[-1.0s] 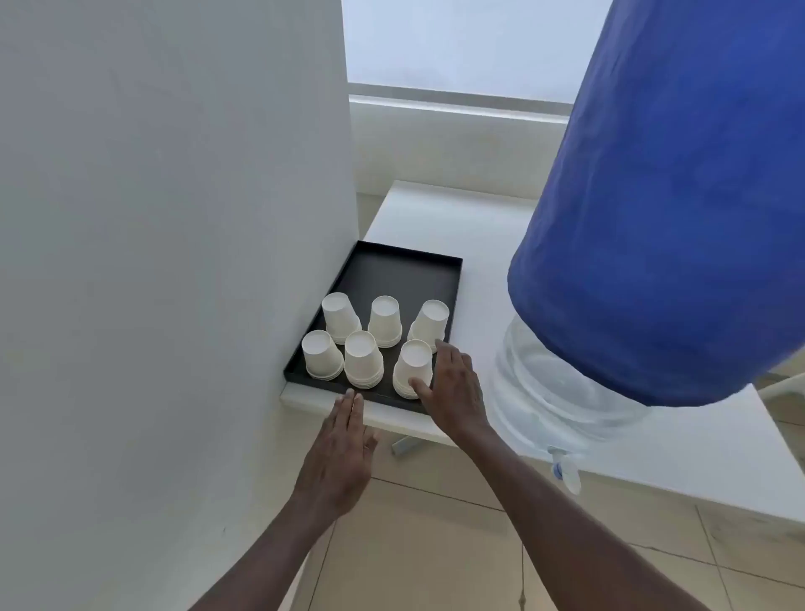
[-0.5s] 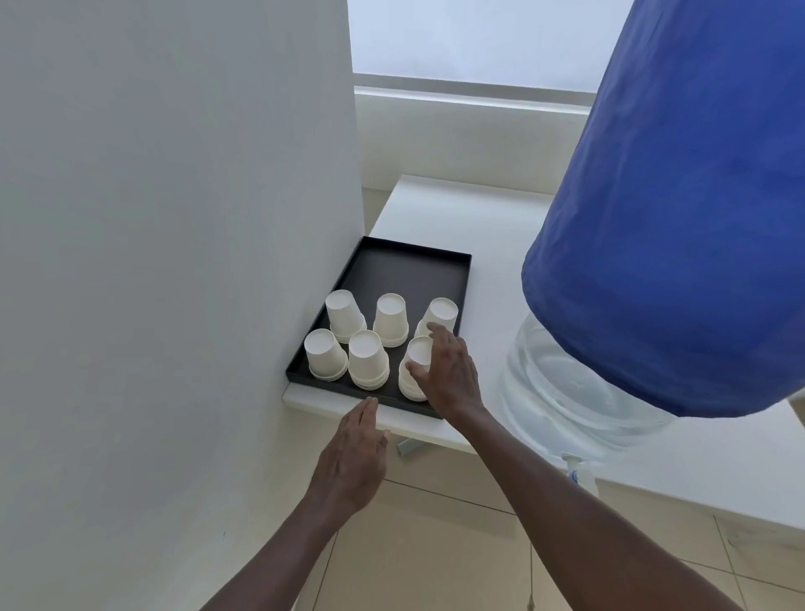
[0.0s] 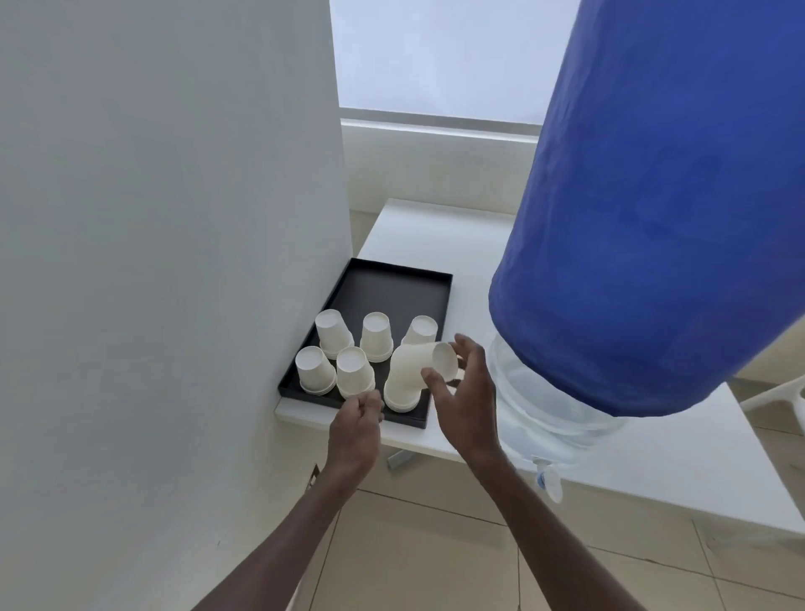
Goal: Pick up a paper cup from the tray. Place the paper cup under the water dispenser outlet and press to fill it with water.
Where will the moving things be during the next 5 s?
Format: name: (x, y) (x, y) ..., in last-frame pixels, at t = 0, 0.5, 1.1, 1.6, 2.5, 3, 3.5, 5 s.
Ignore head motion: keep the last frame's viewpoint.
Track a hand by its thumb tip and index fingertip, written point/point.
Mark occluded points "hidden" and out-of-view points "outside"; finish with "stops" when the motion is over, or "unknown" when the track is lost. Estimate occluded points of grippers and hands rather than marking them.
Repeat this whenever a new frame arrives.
white paper cup: (424, 364) (488, 437) (578, 480) (597, 533) (536, 503) (534, 500) (535, 499) (542, 499)
left hand: (378, 388)/(389, 400) (476, 408)/(467, 412) (555, 441)/(517, 426) (564, 500)/(571, 466) (570, 495)/(557, 496) (564, 482)/(559, 487) (556, 472)/(560, 470) (554, 471)/(558, 468)
right hand: (428, 370)/(454, 337) (499, 456)/(521, 409) (554, 501)/(586, 447) (580, 551)/(605, 512) (524, 519)/(541, 492) (521, 517)/(538, 488) (523, 519)/(542, 490) (528, 516)/(549, 488)

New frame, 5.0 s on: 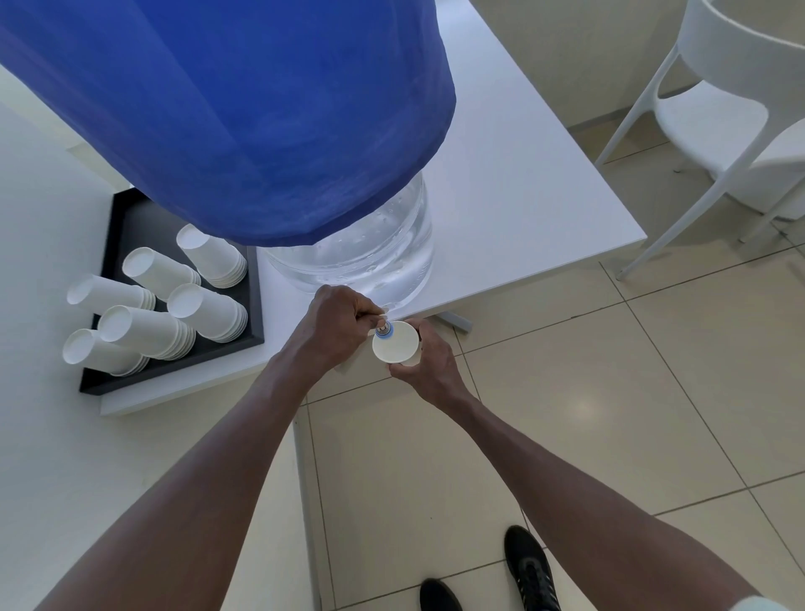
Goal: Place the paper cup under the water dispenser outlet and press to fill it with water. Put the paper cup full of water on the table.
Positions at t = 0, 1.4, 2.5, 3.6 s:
white paper cup: (398, 344) (401, 347) (516, 284) (540, 211)
left hand: (375, 318)/(382, 311) (380, 356)/(391, 337) (469, 296)/(462, 259) (465, 277)/(454, 232)
right hand: (388, 367)/(400, 330) (387, 373)/(399, 332) (495, 306)/(524, 266) (517, 228)/(558, 194)

